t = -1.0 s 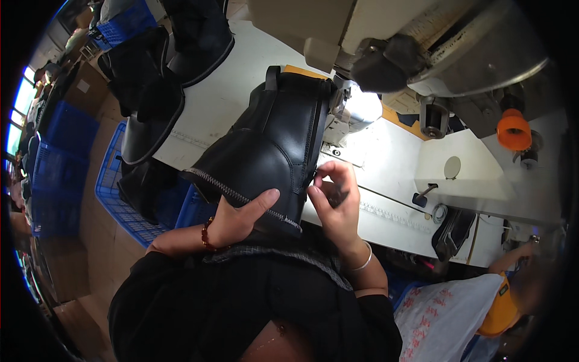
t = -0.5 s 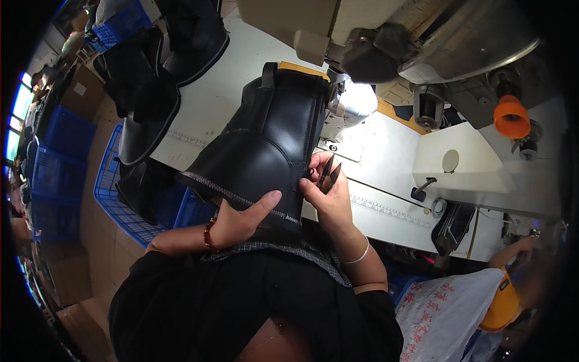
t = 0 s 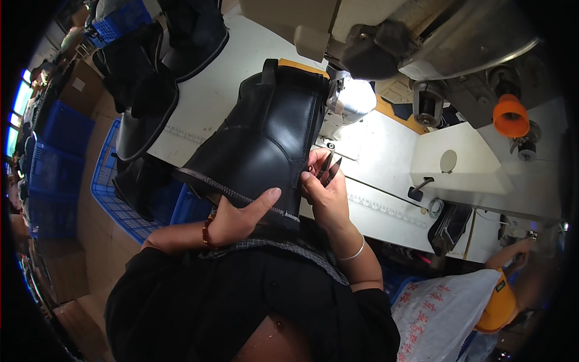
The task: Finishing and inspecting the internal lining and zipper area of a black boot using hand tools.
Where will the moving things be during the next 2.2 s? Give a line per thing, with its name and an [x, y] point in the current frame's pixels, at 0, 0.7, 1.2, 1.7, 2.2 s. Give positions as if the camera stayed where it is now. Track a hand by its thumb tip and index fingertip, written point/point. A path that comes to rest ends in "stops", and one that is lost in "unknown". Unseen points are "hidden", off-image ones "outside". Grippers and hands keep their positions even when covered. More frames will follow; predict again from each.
black leather boot upper: [264, 145] [264, 145] [265, 144] [263, 144] [226, 134]
small thread snips: [327, 172] [327, 169] [328, 168] [323, 181] [355, 177]
left hand: [277, 192]/[280, 176] [279, 191]/[281, 177] [281, 192]/[283, 179] [276, 188]/[280, 175] [209, 149]/[219, 130]
right hand: [297, 177]/[307, 164] [297, 176]/[309, 162] [300, 174]/[311, 164] [308, 180]/[320, 165] [344, 180]/[357, 171]

